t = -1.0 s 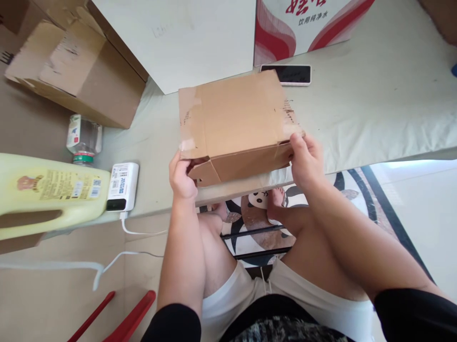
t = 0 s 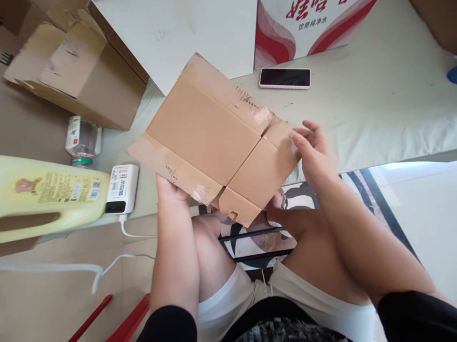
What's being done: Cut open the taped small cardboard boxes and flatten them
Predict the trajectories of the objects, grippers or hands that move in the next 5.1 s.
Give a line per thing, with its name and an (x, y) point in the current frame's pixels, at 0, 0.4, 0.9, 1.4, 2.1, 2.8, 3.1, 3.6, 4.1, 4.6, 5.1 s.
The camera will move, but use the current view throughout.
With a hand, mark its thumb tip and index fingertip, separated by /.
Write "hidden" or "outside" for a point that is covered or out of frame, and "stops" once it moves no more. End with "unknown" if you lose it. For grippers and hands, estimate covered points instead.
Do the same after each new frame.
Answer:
small brown cardboard box: (214, 141) (223, 128) (353, 81) outside (392, 2) stops
small brown cardboard box: (83, 72) (83, 72) (83, 72) (83, 72) (83, 72) (82, 85) (130, 115) (210, 155) (233, 160) (234, 159) (218, 151)
right hand: (291, 135)/(296, 127) (281, 141)/(284, 151) (365, 138)/(376, 151) (441, 32)/(450, 33) (220, 109)/(218, 104) (83, 118)/(74, 112) (145, 132)/(139, 132) (247, 173)/(231, 158) (277, 172)/(299, 132) (274, 173)/(265, 156) (283, 155)/(280, 130)

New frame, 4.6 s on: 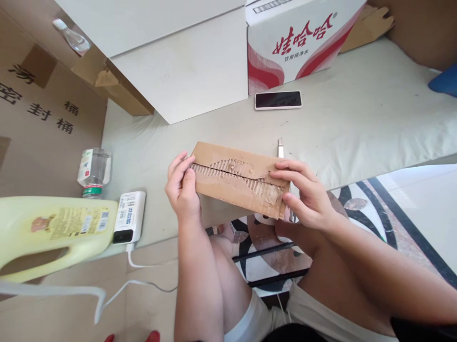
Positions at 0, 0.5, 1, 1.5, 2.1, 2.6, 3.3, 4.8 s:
small brown cardboard box: (239, 179) (222, 171) (246, 140) (238, 166) stops
white utility knife: (281, 150) (281, 150) (281, 150) (281, 150) (281, 156) (282, 177) (283, 254) (287, 257)
left hand: (191, 170)/(193, 159) (169, 177)/(171, 165) (207, 164)/(231, 173) (200, 170)/(193, 151) (220, 174)/(215, 162) (217, 174)/(218, 161) stops
right hand: (280, 194)/(269, 178) (287, 176)/(281, 151) (283, 196)/(278, 159) (279, 194)/(264, 176) (275, 181)/(273, 170) unknown

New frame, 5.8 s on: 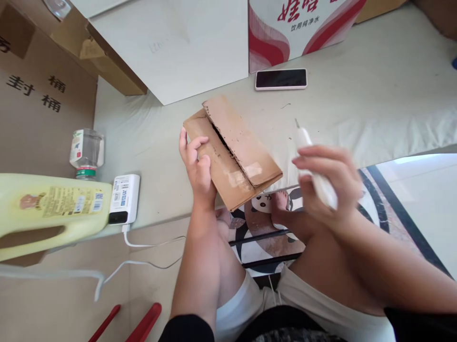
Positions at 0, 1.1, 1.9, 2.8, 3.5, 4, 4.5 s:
small brown cardboard box: (233, 152) (233, 134) (234, 134) (232, 157) (210, 128) (270, 78) outside
left hand: (203, 153)/(207, 142) (164, 153)/(182, 145) (169, 153)/(197, 146) unknown

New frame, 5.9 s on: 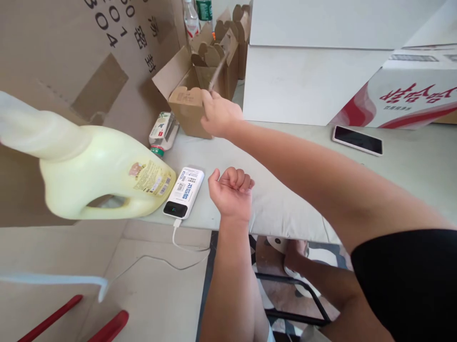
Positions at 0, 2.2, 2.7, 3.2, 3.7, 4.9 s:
small brown cardboard box: (194, 93) (382, 231) (444, 217) outside (387, 223) (393, 222)
white utility knife: hidden (412, 208) (412, 208) (412, 208) (367, 193) outside
left hand: (217, 169)/(229, 189) (260, 186)/(265, 179) (313, 222)/(314, 227) (368, 176)/(374, 161) (361, 174)/(357, 169) (373, 186)/(369, 180)
right hand: (206, 110)/(201, 97) (403, 212)/(341, 211) outside/(409, 224) (433, 248)/(395, 230) (347, 211)/(352, 210) outside

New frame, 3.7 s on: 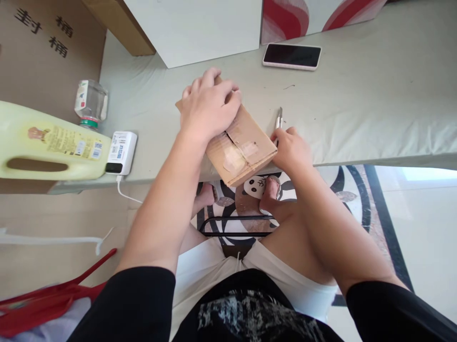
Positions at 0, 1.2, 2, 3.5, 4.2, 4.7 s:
small brown cardboard box: (232, 138) (230, 134) (231, 135) (236, 135) (221, 123) (208, 123)
white utility knife: (279, 122) (295, 181) (280, 187) (346, 173) (279, 134) (292, 123)
left hand: (239, 98)/(241, 94) (249, 108)/(247, 103) (245, 103)/(246, 96) (226, 78)/(227, 67) (207, 159)/(183, 133) (183, 159)/(165, 151)
right hand: (264, 145)/(270, 143) (288, 173)/(262, 166) (266, 173)/(254, 171) (339, 154)/(294, 156) (275, 150)/(278, 122) (266, 153)/(256, 144)

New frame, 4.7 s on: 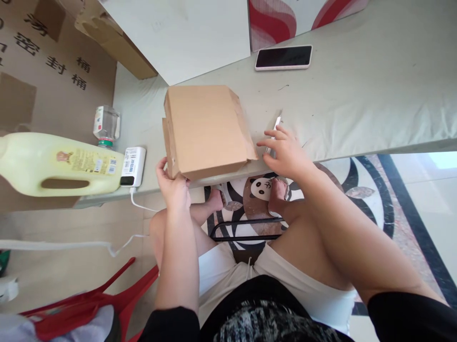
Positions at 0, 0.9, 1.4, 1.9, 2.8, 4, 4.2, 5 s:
small brown cardboard box: (207, 131) (202, 126) (215, 139) (215, 142) (235, 118) outside stops
left hand: (186, 167)/(170, 161) (150, 156)/(168, 155) (183, 169)/(176, 166) (163, 136)/(179, 136) (159, 107)/(165, 103) (149, 103)/(157, 106) (138, 113)/(146, 114) (124, 128)/(127, 128)
right hand: (266, 154)/(256, 146) (238, 148)/(242, 122) (258, 120)/(261, 138) (279, 107)/(268, 122) (257, 139)/(271, 150) (387, 22)/(386, 15) (341, 27)/(339, 23) (114, 59)/(104, 54)

